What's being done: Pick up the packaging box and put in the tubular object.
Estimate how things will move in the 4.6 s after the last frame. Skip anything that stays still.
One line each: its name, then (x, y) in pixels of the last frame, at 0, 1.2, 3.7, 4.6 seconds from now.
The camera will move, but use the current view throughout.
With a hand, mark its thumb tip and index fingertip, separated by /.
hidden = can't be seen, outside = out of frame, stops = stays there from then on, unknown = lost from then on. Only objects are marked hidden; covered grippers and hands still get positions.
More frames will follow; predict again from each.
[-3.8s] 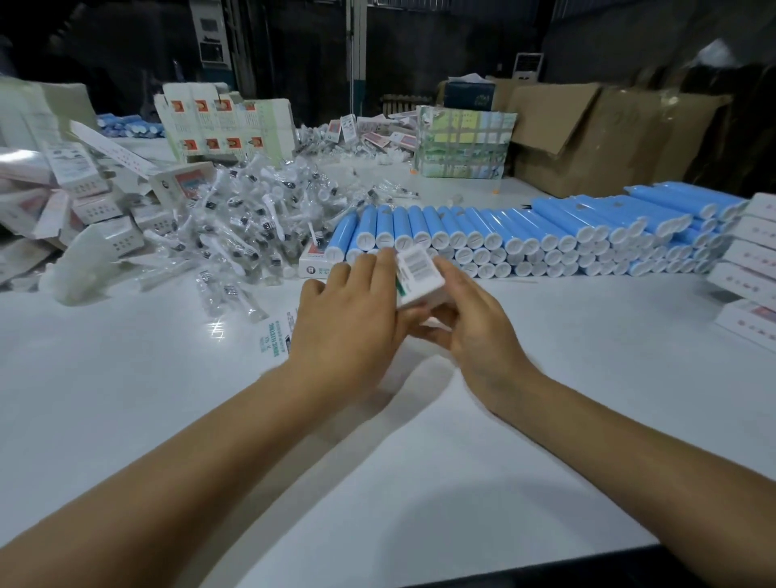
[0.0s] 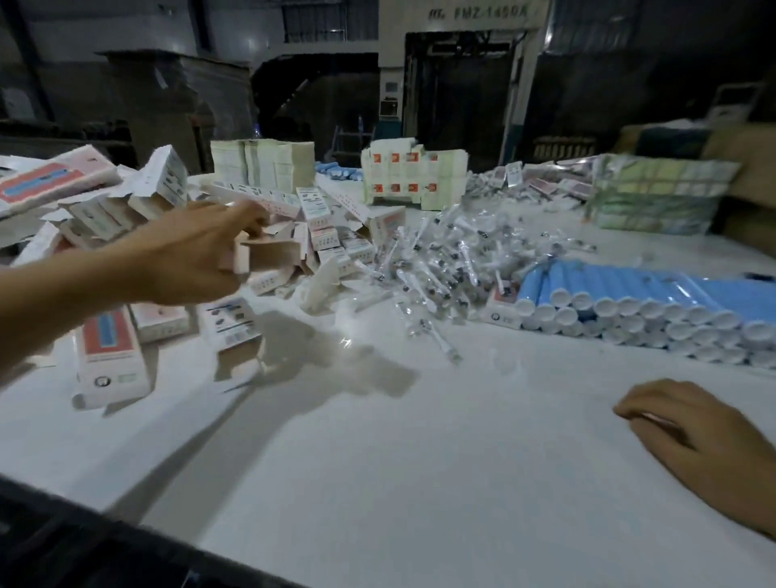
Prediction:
white printed packaging box: hidden (568, 412) (557, 401) (573, 392)
clear plastic-wrapped applicator: hidden hidden (581, 249) (692, 367)

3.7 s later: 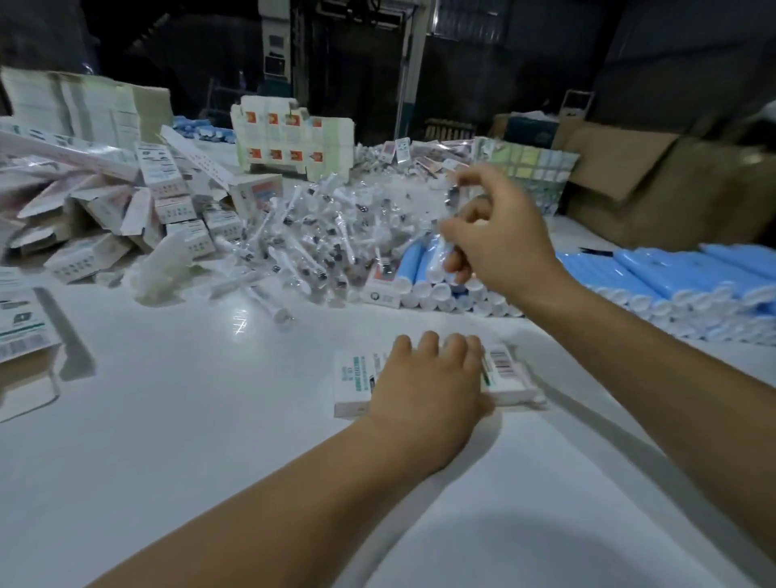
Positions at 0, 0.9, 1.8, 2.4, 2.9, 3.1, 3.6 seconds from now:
white printed packaging box: (430, 379) (443, 370) (431, 370) (428, 362) (438, 377) (436, 373) (439, 366)
clear plastic-wrapped applicator: (449, 224) (540, 336) hidden hidden hidden hidden hidden
left hand: (485, 384)/(467, 324) (512, 381)/(486, 307) (506, 390)/(475, 316) (499, 369)/(459, 305) (504, 396)/(470, 331) (486, 403)/(467, 329) (496, 381)/(465, 318)
right hand: (447, 217)/(450, 178) (554, 315)/(562, 279) (517, 346)/(513, 323) (573, 320)/(583, 303) (524, 352)/(509, 333) (525, 341)/(499, 341) (529, 345)/(516, 312)

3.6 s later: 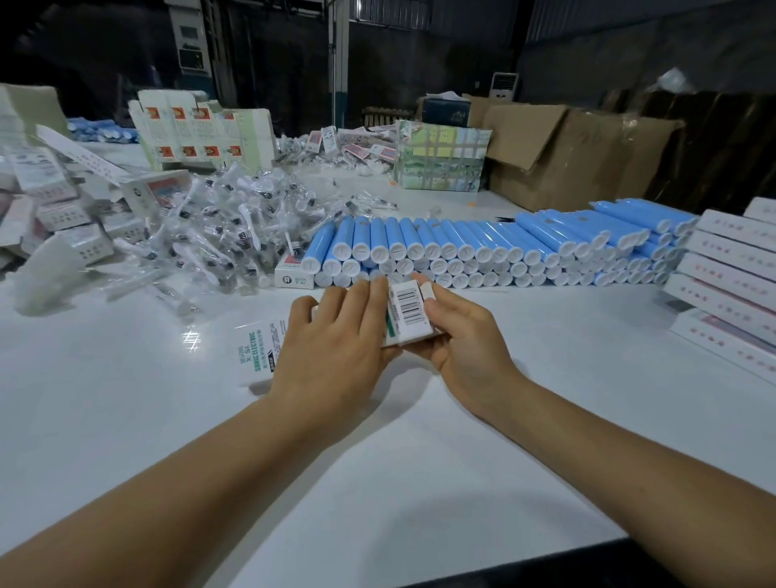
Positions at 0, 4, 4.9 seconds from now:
white printed packaging box: outside outside (206, 310)

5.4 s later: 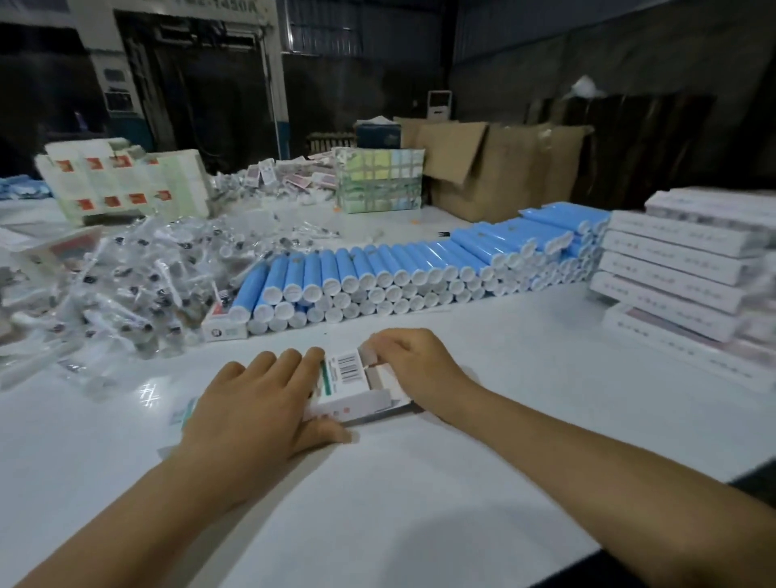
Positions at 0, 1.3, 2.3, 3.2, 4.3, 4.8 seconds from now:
white printed packaging box: (281, 400) (293, 386) (313, 400) (278, 387) (256, 377) (264, 382)
clear plastic-wrapped applicator: hidden hidden (161, 258) (389, 312) hidden hidden
left hand: (353, 420)/(306, 362) (345, 391)/(312, 328) (320, 400)/(287, 355) (324, 385)/(291, 330) (310, 367)/(263, 317) (314, 390)/(263, 347)
right hand: (370, 340)/(370, 370) (440, 286)/(478, 237) (163, 257)/(157, 260) (406, 298)/(413, 294) (341, 338)/(335, 317) (331, 340)/(337, 297)

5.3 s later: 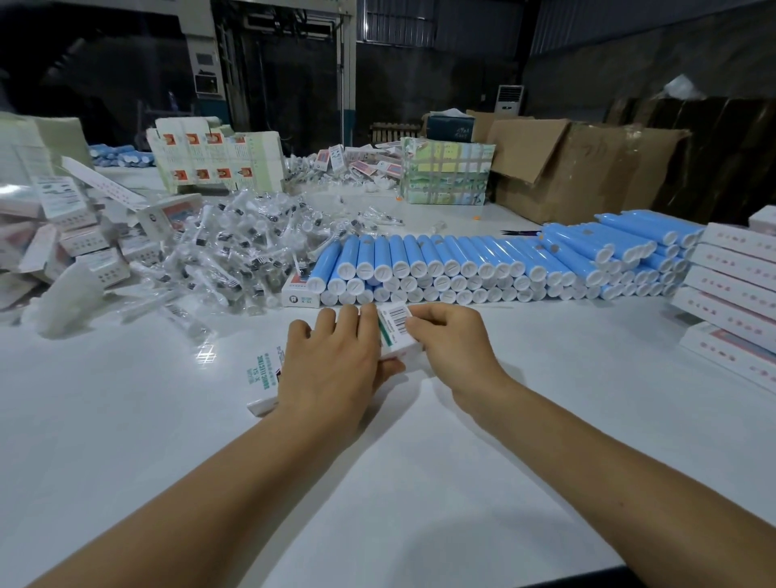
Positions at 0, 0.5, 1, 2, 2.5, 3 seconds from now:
white printed packaging box: (333, 356) (345, 352) (340, 346) (344, 289) (369, 280) outside
left hand: (402, 352)/(362, 295) (408, 357)/(369, 301) (390, 358)/(356, 302) (321, 234)/(357, 244) (352, 367)/(375, 373) unknown
right hand: (405, 314)/(391, 309) (416, 310)/(399, 314) (417, 306)/(398, 288) (349, 342)/(378, 269) (402, 317)/(400, 266) outside

